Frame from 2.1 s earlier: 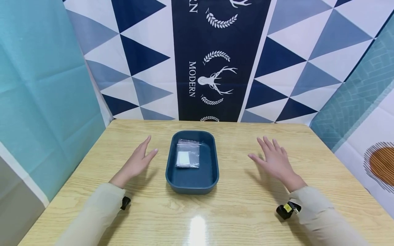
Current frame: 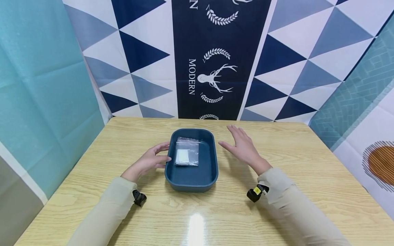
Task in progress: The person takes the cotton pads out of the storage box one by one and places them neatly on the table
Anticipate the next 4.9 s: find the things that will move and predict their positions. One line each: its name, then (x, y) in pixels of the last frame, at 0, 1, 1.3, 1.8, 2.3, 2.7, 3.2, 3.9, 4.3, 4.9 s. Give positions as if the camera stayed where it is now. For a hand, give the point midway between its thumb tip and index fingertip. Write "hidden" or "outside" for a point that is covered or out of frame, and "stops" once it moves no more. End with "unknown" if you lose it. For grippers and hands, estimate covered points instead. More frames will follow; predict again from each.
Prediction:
right hand: (230, 133) (214, 123) (209, 121) (202, 119) (197, 119) (191, 128) (188, 141) (187, 155) (187, 153) (187, 148)

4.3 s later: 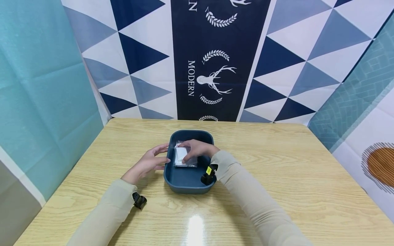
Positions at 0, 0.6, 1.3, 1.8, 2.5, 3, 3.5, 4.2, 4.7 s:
cotton pad in clear zip bag: (184, 152) (185, 147) (192, 140) (201, 137) (213, 135) (222, 136) (229, 143) (230, 152) (229, 157)
right hand: (186, 155) (187, 149) (194, 140) (202, 138) (215, 135) (224, 137) (231, 143) (233, 152) (233, 158)

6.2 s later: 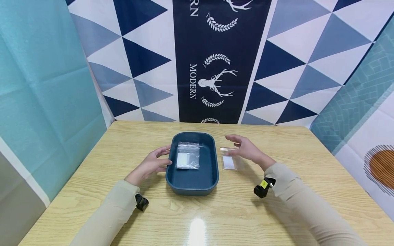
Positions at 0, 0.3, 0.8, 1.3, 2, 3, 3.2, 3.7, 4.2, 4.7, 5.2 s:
cotton pad in clear zip bag: (188, 156) (188, 156) (188, 156) (188, 156) (188, 156) (188, 156) (188, 156) (188, 156) (185, 157) (185, 154) (187, 148)
right hand: (232, 144) (228, 140) (218, 136) (207, 133) (197, 131) (188, 143) (187, 146) (187, 155) (188, 159) (187, 156) (188, 149)

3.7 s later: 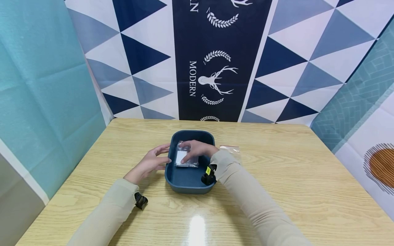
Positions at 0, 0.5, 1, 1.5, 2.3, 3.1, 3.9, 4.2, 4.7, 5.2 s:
cotton pad in clear zip bag: (185, 155) (185, 155) (184, 152) (186, 146) (190, 140) (206, 141) (232, 142) (241, 146) (251, 151) (254, 157)
right hand: (186, 154) (187, 158) (186, 154) (188, 148) (192, 141) (208, 141) (233, 143) (243, 147) (254, 152) (257, 158)

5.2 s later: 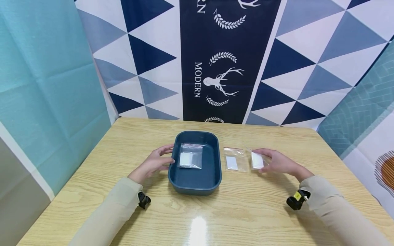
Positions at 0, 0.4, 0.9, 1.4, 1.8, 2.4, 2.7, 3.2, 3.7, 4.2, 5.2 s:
right hand: (262, 161) (261, 164) (260, 168) (261, 161) (260, 151) (250, 144) (243, 144) (233, 140) (223, 136) (214, 131) (200, 127)

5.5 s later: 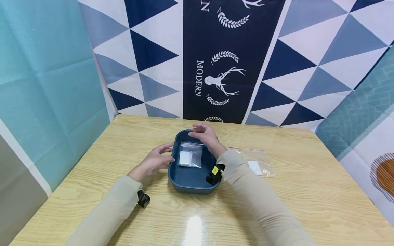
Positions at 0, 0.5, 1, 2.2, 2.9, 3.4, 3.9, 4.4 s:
cotton pad in clear zip bag: (190, 155) (190, 155) (190, 155) (189, 152) (188, 146) (189, 145) (198, 145) (212, 147)
right hand: (197, 130) (191, 139) (189, 148) (190, 154) (189, 148) (191, 146) (199, 146) (214, 148)

